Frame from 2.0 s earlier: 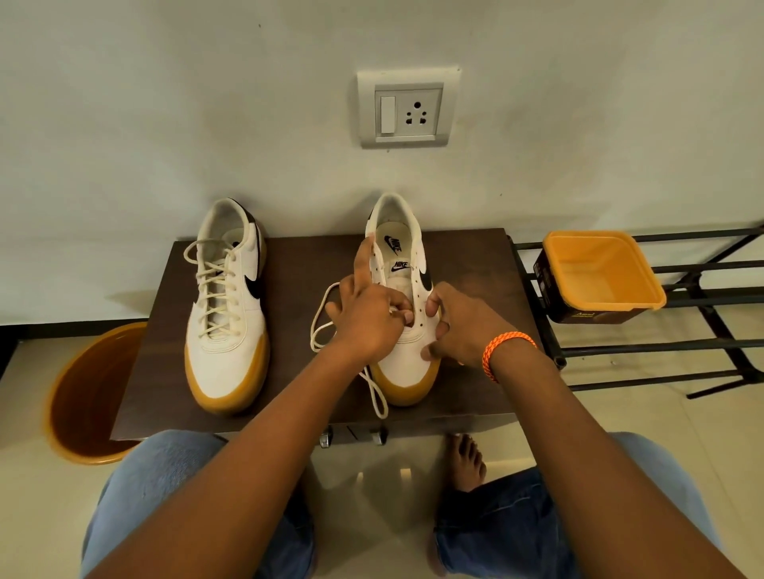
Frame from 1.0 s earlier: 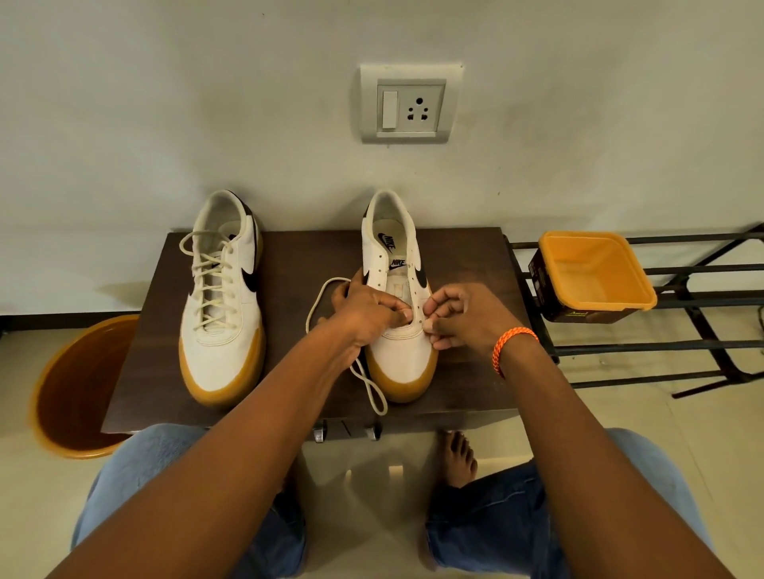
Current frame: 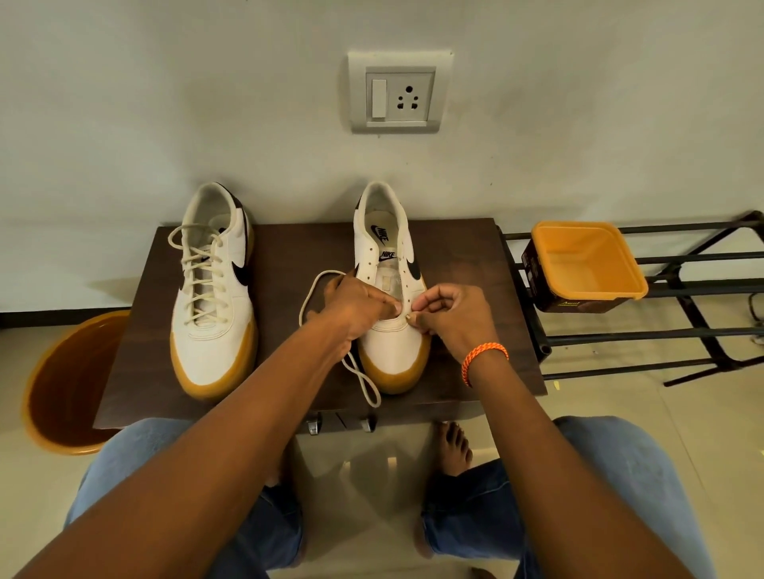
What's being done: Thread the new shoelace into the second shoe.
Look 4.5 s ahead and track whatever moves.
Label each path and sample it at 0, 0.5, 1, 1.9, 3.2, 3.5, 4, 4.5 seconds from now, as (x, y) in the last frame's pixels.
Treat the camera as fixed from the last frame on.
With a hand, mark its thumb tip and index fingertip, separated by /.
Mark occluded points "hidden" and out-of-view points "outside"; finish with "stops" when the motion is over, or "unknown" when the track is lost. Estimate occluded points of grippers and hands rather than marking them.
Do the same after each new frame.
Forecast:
loose cream shoelace: (349, 362) (339, 350) (402, 310) (422, 306) (418, 312) (423, 282) (427, 276) (417, 310)
left hand: (414, 311)/(403, 303) (389, 318)/(399, 312) (407, 333)/(403, 297) (411, 332)/(406, 296) (410, 335)/(405, 297) (409, 334)/(404, 296) (409, 335)/(404, 295) (387, 314)/(367, 308)
right hand: (411, 321)/(416, 310) (398, 323)/(409, 322) (468, 239)/(468, 246) (478, 226)/(477, 228) (410, 319)/(417, 314) (441, 243)/(440, 247) (425, 287)/(409, 261) (407, 319)/(421, 312)

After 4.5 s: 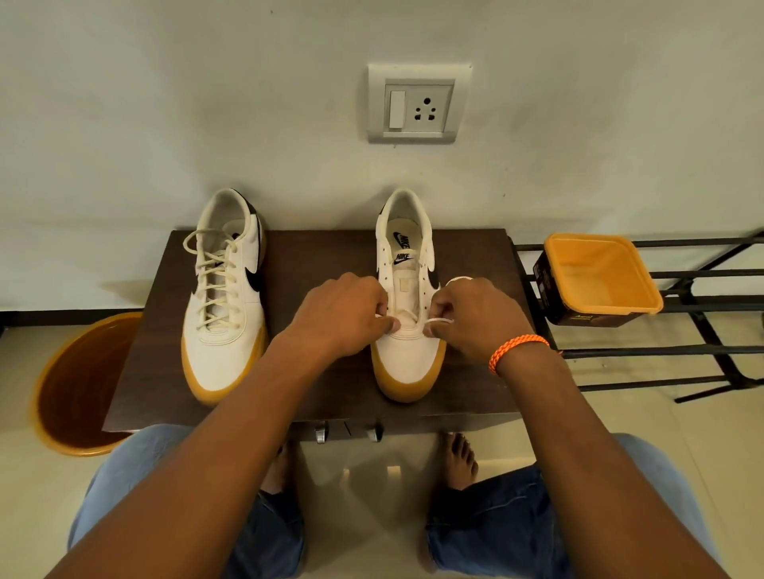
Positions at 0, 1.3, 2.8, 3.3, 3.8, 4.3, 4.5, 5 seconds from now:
loose cream shoelace: (430, 320) (427, 261) outside hidden outside (449, 263) (419, 293) (404, 300)
left hand: (400, 323)/(379, 317) (436, 203)/(448, 212) unknown
right hand: (420, 328)/(433, 322) (462, 183)/(446, 214) unknown

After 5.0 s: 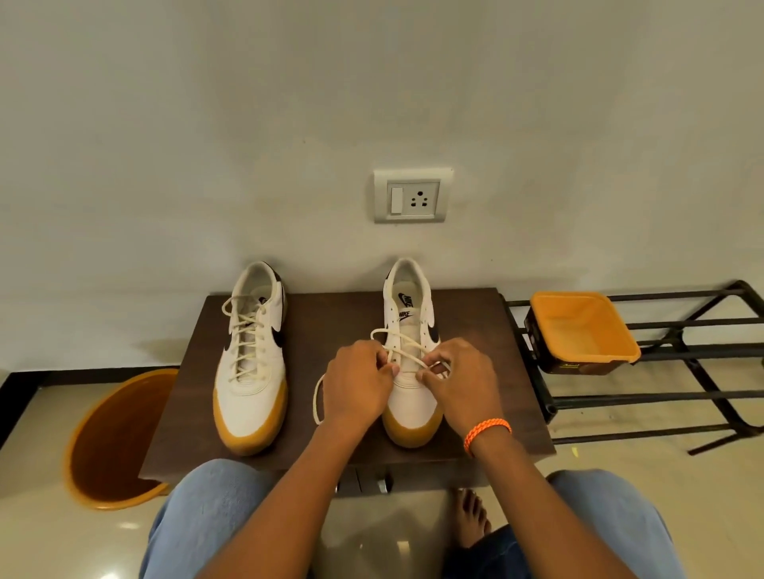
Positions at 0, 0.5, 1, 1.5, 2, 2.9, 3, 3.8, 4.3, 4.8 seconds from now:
loose cream shoelace: (408, 355) (415, 354) (437, 352) (425, 357) (445, 245) outside outside outside outside (462, 319)
left hand: (396, 361)/(389, 368) (368, 353)/(368, 358) (375, 348)/(376, 327) (383, 346)/(401, 370) (433, 196)/(452, 206) outside outside outside outside (395, 216)/(385, 203)
right hand: (416, 372)/(425, 364) (427, 365)/(434, 364) (459, 364)/(467, 329) (428, 348)/(427, 374) (463, 189)/(451, 217) outside outside outside outside (497, 220)/(485, 221)

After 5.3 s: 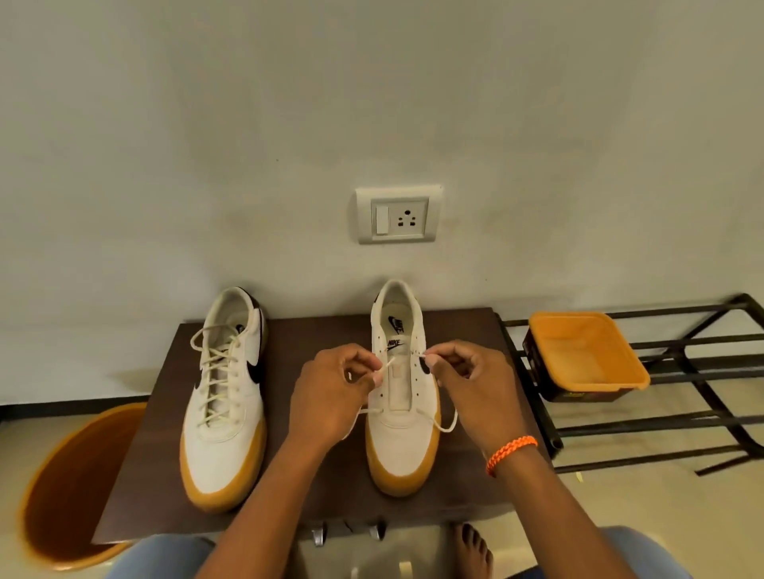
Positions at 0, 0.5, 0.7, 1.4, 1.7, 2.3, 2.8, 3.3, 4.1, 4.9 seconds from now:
loose cream shoelace: (427, 415) (393, 398) (379, 407) (380, 410) (379, 410) (369, 385) (369, 411) (357, 406) (352, 414) (347, 403)
left hand: (382, 371)/(382, 366) (371, 386)/(366, 388) (379, 396)/(371, 392) (384, 396)/(377, 394) (382, 393)/(375, 394) (337, 324)/(341, 326) (382, 392)/(373, 391) (365, 350)/(361, 345) (356, 347)/(354, 344) (342, 327)/(340, 327)
right hand: (431, 359)/(424, 357) (397, 392)/(397, 389) (396, 397)/(390, 393) (391, 391)/(390, 390) (398, 396)/(396, 393) (394, 399)/(396, 396) (392, 381)/(397, 381) (391, 388)/(394, 387) (391, 387)/(396, 384) (389, 393)/(396, 389)

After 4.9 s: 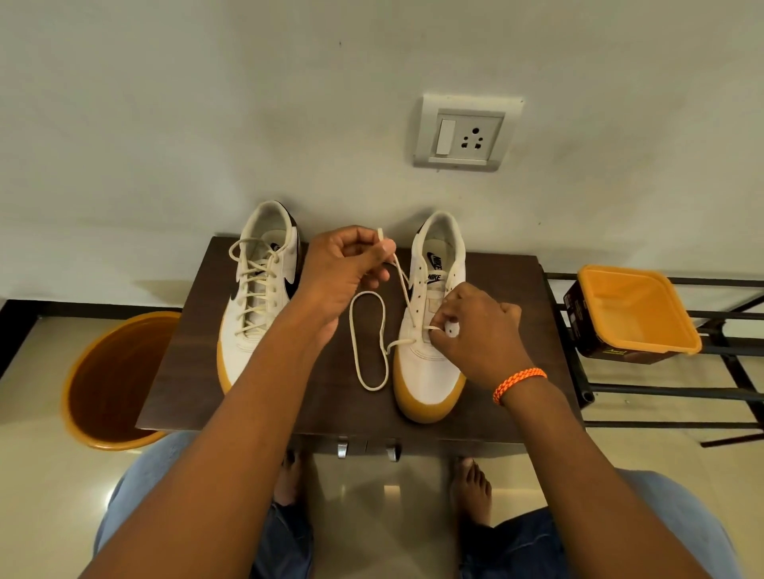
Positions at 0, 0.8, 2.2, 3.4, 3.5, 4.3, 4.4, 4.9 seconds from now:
loose cream shoelace: (386, 328) (386, 335) (443, 348) (414, 297) (414, 304) (428, 319) (432, 313) (431, 336)
left hand: (390, 249)/(387, 249) (400, 290)/(387, 306) (397, 254)/(406, 279) (376, 289)/(377, 292) (380, 298)/(379, 298) (437, 303)/(439, 295) (436, 302)/(435, 299) (430, 317)/(425, 316)
right hand: (428, 325)/(435, 322) (408, 334)/(406, 312) (513, 269)/(506, 280) (486, 276)/(484, 282) (489, 281)/(478, 284) (450, 300)/(449, 300) (454, 303)/(451, 305) (458, 316)/(452, 326)

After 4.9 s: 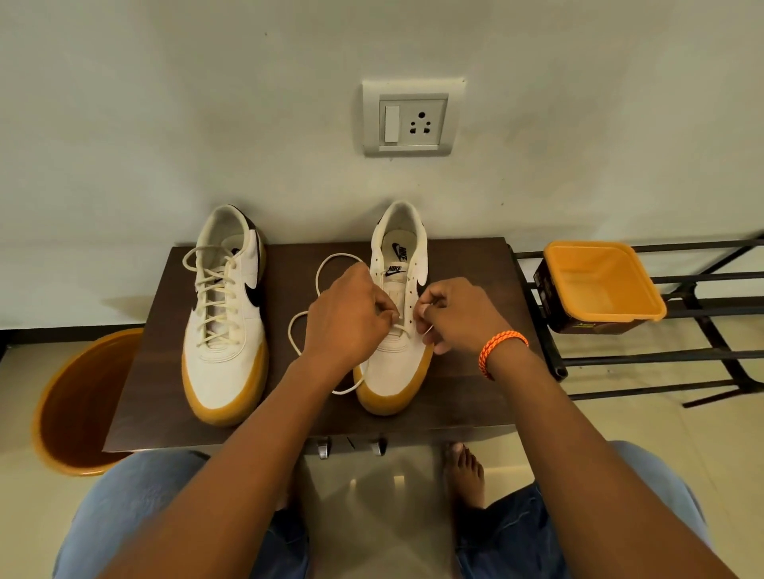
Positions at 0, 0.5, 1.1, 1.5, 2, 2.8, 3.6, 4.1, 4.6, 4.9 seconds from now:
loose cream shoelace: (400, 328) (403, 329) (404, 329) (397, 325) (409, 323) (404, 325) (406, 325) (408, 326) (422, 318) (406, 325)
left hand: (397, 308)/(392, 308) (401, 317)/(403, 313) (403, 319)/(402, 314) (414, 338)/(402, 314) (417, 338)/(410, 316) (416, 343)/(411, 316) stops
right hand: (425, 305)/(420, 315) (425, 324)/(421, 320) (423, 324)/(421, 321) (417, 319)/(420, 320) (451, 286)/(450, 292) (422, 310)/(432, 309) (422, 313)/(427, 314) (427, 313)/(432, 317) (471, 271)/(470, 276) (425, 313)/(428, 319)

